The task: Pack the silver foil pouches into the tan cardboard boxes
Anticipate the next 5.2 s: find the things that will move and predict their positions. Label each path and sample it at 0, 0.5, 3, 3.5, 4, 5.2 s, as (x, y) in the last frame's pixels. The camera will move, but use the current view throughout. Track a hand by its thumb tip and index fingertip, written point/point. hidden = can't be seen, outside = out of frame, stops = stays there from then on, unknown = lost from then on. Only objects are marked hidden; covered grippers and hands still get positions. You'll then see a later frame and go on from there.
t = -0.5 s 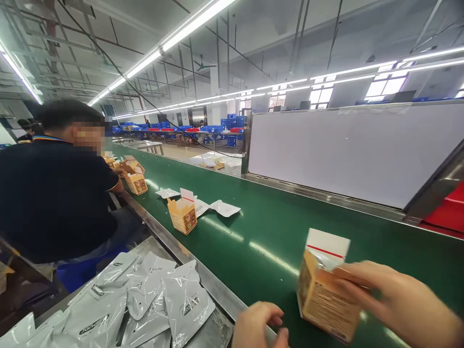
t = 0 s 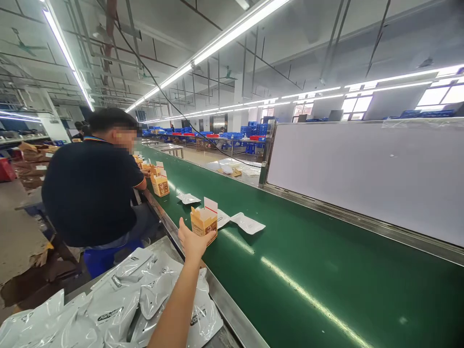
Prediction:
tan cardboard box: (204, 220) (228, 229) hidden hidden hidden hidden
tan cardboard box: (160, 184) (160, 184) (160, 184) (180, 204) (200, 198) (312, 334)
silver foil pouch: (221, 219) (221, 219) (221, 219) (268, 259) (295, 268) (324, 325)
left hand: (212, 231)/(181, 218) (233, 250)/(217, 229) (219, 280)/(217, 261) (184, 209)/(162, 202) (205, 208)/(191, 199) (284, 333)/(272, 287)

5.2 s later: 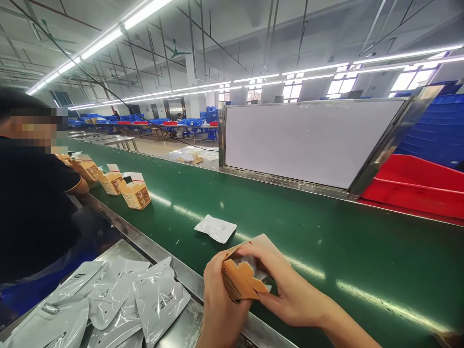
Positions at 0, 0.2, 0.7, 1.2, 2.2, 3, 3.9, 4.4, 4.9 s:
tan cardboard box: (243, 276) (243, 276) (272, 284) (354, 292) hidden hidden hidden hidden hidden
tan cardboard box: (136, 193) (136, 193) (136, 193) (136, 193) (169, 198) (230, 246) hidden hidden hidden
tan cardboard box: (112, 182) (112, 182) (112, 182) (112, 182) (112, 182) (112, 182) (112, 182) (156, 203) (186, 204)
silver foil pouch: (250, 266) (237, 261) (295, 271) (366, 284) hidden hidden hidden hidden hidden
silver foil pouch: (215, 228) (215, 228) (215, 228) (215, 228) (253, 218) (239, 255) hidden hidden hidden
left hand: (238, 284)/(225, 253) (240, 286)/(221, 257) (270, 299)/(251, 268) (232, 285)/(225, 267) (177, 210)/(161, 201) (232, 268)/(220, 241) (233, 271)/(223, 247) (160, 210)/(126, 208) (183, 218)/(168, 204)
right hand: (256, 289)/(238, 256) (257, 296)/(246, 265) (274, 288)/(277, 298) (410, 303)/(397, 281) (264, 227)/(268, 217) (247, 293)/(228, 257) unknown

